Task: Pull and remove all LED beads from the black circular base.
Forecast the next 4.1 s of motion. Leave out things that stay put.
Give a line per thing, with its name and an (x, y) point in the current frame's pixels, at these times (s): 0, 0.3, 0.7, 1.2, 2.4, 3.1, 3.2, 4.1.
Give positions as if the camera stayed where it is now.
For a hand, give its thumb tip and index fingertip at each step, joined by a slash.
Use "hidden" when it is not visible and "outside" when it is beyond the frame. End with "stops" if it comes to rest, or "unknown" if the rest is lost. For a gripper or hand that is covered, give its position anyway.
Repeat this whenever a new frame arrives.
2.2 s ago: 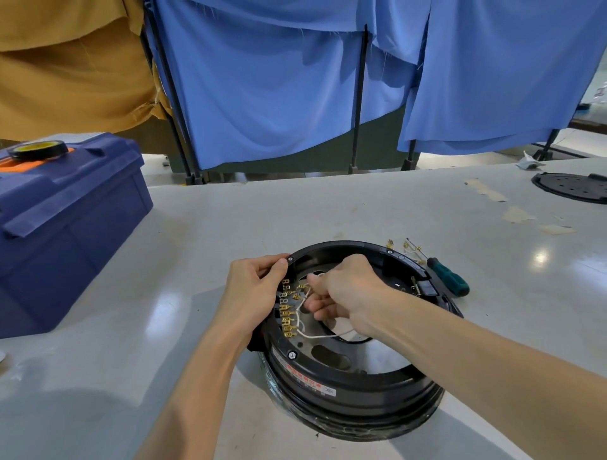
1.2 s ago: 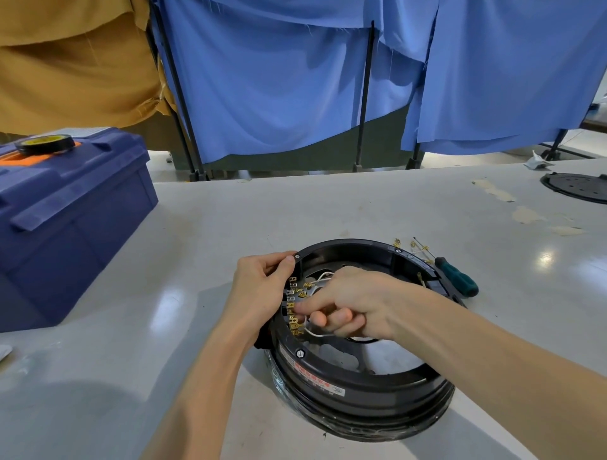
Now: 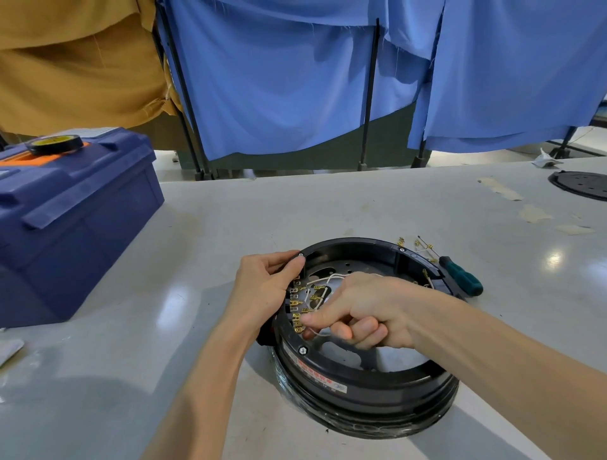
white LED wire with brass connectors: (320, 289) (325, 286) (329, 284) (344, 249) (399, 220) stops
white LED wire with brass connectors: hidden hidden hidden (312, 296) (312, 296) (301, 313) stops
left hand: (306, 256)/(306, 250) (307, 262)/(306, 251) (306, 263)/(307, 250) (307, 261)/(309, 251) (306, 262)/(310, 250) (315, 261)/(319, 259) (314, 267)/(321, 246) (300, 280)/(316, 261)
right hand: (300, 327)/(305, 334) (300, 329)/(303, 340) (307, 326)/(310, 337) (334, 276)/(347, 302) (319, 301)/(333, 309) (313, 327)/(315, 337) (317, 325)/(316, 335) (318, 322)/(323, 332)

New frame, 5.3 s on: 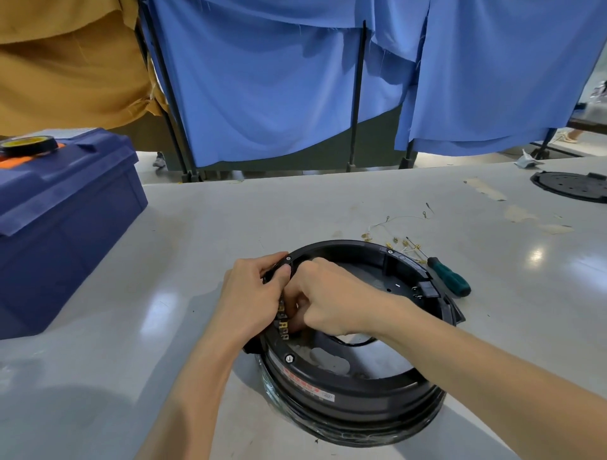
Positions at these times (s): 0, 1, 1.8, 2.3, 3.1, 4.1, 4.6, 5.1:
white LED wire with brass connectors: (288, 315) (301, 309) (289, 307) (288, 306) (289, 307) (290, 308) (292, 310) (301, 309)
right hand: (303, 315)/(307, 322) (294, 291)/(299, 301) (306, 297)/(309, 298) (304, 295)/(308, 296) (305, 296)/(309, 298) (303, 300)/(303, 300) (304, 302)/(313, 304) (300, 302)/(304, 305)

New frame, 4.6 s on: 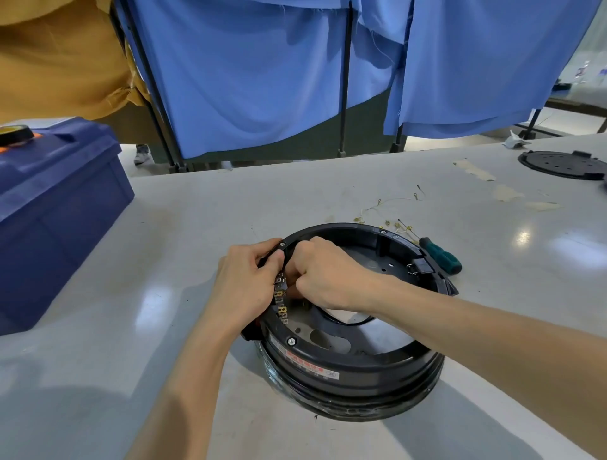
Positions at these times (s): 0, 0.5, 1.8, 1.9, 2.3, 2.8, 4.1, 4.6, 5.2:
white LED wire with brass connectors: (286, 294) (295, 292) (290, 294) (289, 293) (289, 296) (296, 295) (317, 287) (307, 289) (306, 293)
left hand: (282, 248)/(301, 250) (280, 247)/(287, 236) (284, 249)/(298, 253) (283, 249)/(294, 258) (282, 251)/(292, 257) (282, 249)/(291, 236) (282, 246)/(295, 241) (281, 248)/(295, 256) (280, 247)/(293, 241)
right hand: (298, 286)/(308, 287) (294, 285)/(298, 289) (300, 284)/(308, 283) (300, 282)/(305, 281) (301, 287)/(311, 289) (305, 293)/(304, 304) (309, 253)/(313, 274) (310, 280)/(313, 292) (313, 307)/(309, 303)

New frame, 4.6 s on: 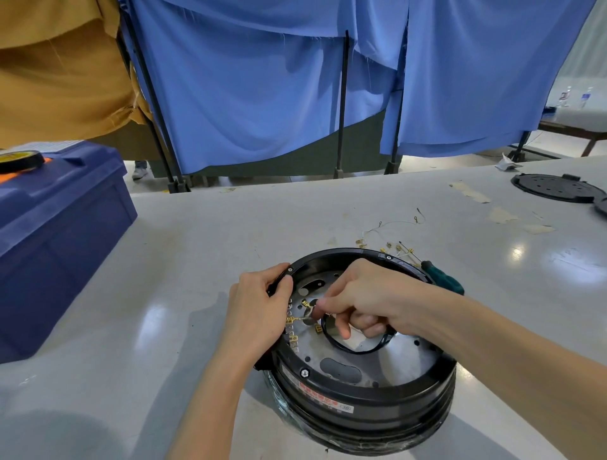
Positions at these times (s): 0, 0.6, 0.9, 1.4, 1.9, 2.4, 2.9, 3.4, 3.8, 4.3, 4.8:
white LED wire with brass connectors: (314, 316) (314, 320) (313, 324) (308, 326) (321, 314) (311, 331) (311, 331) (310, 329) (311, 331) stops
left hand: (288, 274)/(302, 283) (287, 273)/(300, 266) (288, 273)/(288, 253) (288, 273)/(292, 256) (289, 274)/(297, 257) (287, 277)/(312, 270) (289, 275)/(292, 258) (290, 276)/(311, 263) (290, 273)/(308, 263) (296, 272)/(290, 258) (292, 277)/(297, 292)
right hand: (318, 306)/(320, 319) (321, 334)/(316, 330) (325, 324)/(315, 334) (312, 342)/(306, 342) (305, 296)/(310, 297) (308, 315)/(308, 317) (294, 322)/(297, 324) (295, 320)/(305, 323) (295, 319)/(310, 327) (297, 327)/(300, 332) (311, 319)/(316, 330)

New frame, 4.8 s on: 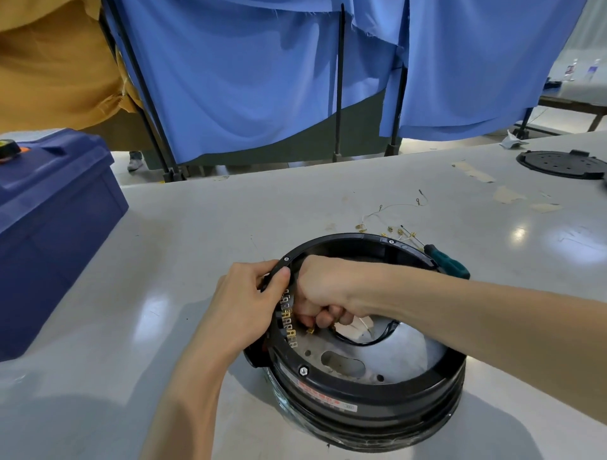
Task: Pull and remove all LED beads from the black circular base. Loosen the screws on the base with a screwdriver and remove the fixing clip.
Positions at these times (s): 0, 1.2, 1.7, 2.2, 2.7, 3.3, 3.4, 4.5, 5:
teal-handled screwdriver: (439, 257) hidden (437, 257) (483, 212) (388, 220) (368, 252) (363, 256) (322, 222) (323, 222)
white LED wire with brass connectors: (313, 324) (328, 309) stops
left hand: (287, 266)/(294, 281) (301, 267)/(296, 239) (323, 261)/(331, 247) (297, 259)/(312, 231) (289, 259)/(307, 241) (288, 261)/(306, 245) (289, 261)/(306, 245) (299, 260)/(320, 253) (300, 259)/(321, 250)
right hand: (309, 309)/(314, 321) (331, 240)/(327, 257) (418, 255)/(443, 252) (466, 207)/(470, 214) (389, 226)/(388, 214) (355, 252)/(368, 246) (349, 252)/(363, 248) (286, 206)/(320, 222) (287, 207)/(326, 218)

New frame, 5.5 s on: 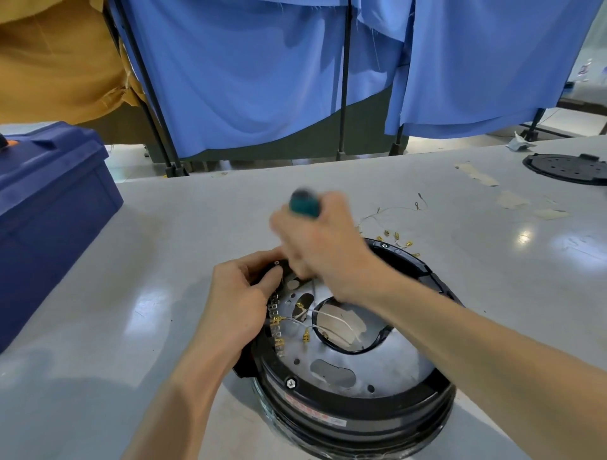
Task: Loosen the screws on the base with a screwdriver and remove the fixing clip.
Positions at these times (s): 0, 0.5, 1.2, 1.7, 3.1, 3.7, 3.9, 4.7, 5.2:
teal-handled screwdriver: (300, 232) (325, 232) (330, 233) (328, 239) (342, 272) (347, 278) stops
left hand: (282, 266)/(302, 261) (281, 267)/(303, 251) (280, 269)/(295, 248) (281, 268)/(298, 251) (280, 270)/(299, 261) stops
right hand: (264, 221)/(296, 229) (296, 209)/(331, 229) (308, 206)/(341, 223) (307, 217)/(337, 228) (323, 258)/(330, 282) (335, 263)/(341, 287) stops

